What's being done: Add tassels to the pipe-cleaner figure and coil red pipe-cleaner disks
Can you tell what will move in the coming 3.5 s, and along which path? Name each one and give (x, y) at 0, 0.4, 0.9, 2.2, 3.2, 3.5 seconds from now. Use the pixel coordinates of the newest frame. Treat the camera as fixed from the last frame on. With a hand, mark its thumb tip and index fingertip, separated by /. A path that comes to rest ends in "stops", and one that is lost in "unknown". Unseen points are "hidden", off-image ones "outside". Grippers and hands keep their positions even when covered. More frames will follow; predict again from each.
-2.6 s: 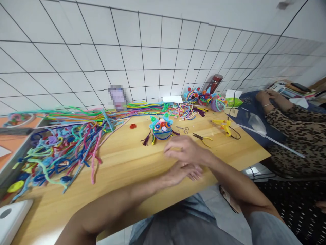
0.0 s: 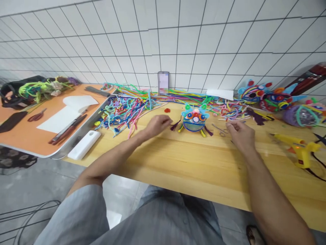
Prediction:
folded light blue pipe cleaner: (150, 99) (150, 99) (150, 100) (169, 100) hidden hidden
left hand: (171, 122)/(171, 125) (169, 110)/(169, 110) (150, 101)/(150, 102) (174, 108)/(173, 111) (141, 96)/(139, 93) (129, 107)/(128, 108)

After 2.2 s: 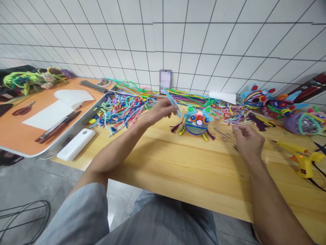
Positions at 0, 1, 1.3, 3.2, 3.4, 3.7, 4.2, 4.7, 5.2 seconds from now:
red pipe cleaner: hidden hidden hidden hidden hidden hidden hidden (131, 97) (168, 127)
left hand: (177, 109)/(175, 113) (140, 94)/(138, 92) (127, 105)/(127, 106) (122, 111)/(123, 110) (120, 104)/(120, 105) (121, 111)/(121, 110) unknown
right hand: (234, 127)/(233, 127) (229, 129)/(229, 129) (228, 130)/(227, 130) (226, 130)/(226, 131) (226, 130)/(226, 131) (227, 130)/(227, 131) (229, 129)/(228, 130) (231, 129)/(230, 129) (228, 128)/(226, 127)

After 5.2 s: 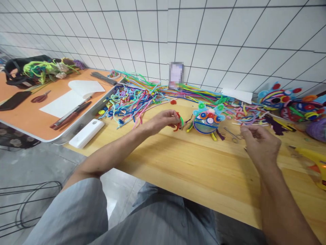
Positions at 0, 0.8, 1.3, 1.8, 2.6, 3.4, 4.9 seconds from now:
red pipe cleaner: (177, 123) (197, 144) (198, 146) (196, 147) (198, 145) (204, 146) (210, 144)
short green pipe cleaner: (182, 122) (200, 141) hidden hidden hidden hidden hidden
left hand: (182, 122)/(178, 122) (202, 143)/(196, 142) (201, 143)/(201, 143) (199, 144)/(195, 146) (195, 146)/(195, 149) (173, 110)/(173, 113) (203, 149)/(196, 156)
right hand: (241, 129)/(239, 128) (202, 142)/(201, 139) (200, 145)/(199, 145) (193, 150)/(198, 152) (200, 151)/(204, 157) (206, 149)/(212, 158) (218, 136)/(218, 145)

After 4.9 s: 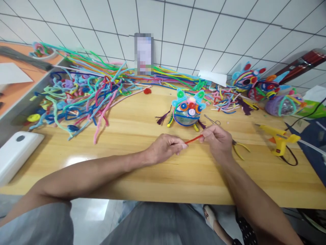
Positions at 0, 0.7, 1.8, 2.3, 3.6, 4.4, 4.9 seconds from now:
red pipe cleaner: (194, 140) (191, 138) (185, 147) (187, 141) (188, 141) (191, 140) (196, 138)
right hand: (201, 130)/(201, 138) (196, 134)/(195, 136) (188, 138)/(187, 143) (189, 136)/(192, 138) (191, 137)/(190, 139) (191, 138)/(188, 140) (186, 144)/(187, 144)

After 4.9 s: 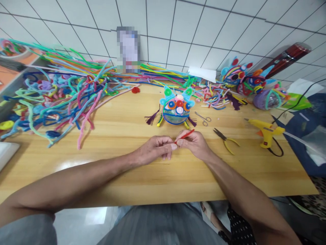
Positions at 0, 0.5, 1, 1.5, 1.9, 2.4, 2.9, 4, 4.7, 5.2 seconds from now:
red pipe cleaner: (184, 136) (187, 134) (187, 135) (183, 133) (179, 136) (174, 141) stops
left hand: (179, 146)/(171, 154) (178, 146)/(174, 152) (179, 148)/(171, 155) (178, 145)/(169, 154) (173, 147)/(162, 153) (172, 142)/(169, 147) (172, 142)/(168, 148) (171, 139)/(171, 143) (169, 139)/(172, 139) (169, 140)/(173, 142)
right hand: (175, 143)/(176, 143) (179, 138)/(180, 141) (178, 140)/(180, 142) (186, 136)/(189, 125) (174, 150)/(167, 149) (175, 141)/(173, 141) (177, 140)/(174, 142) (178, 138)/(174, 138) stops

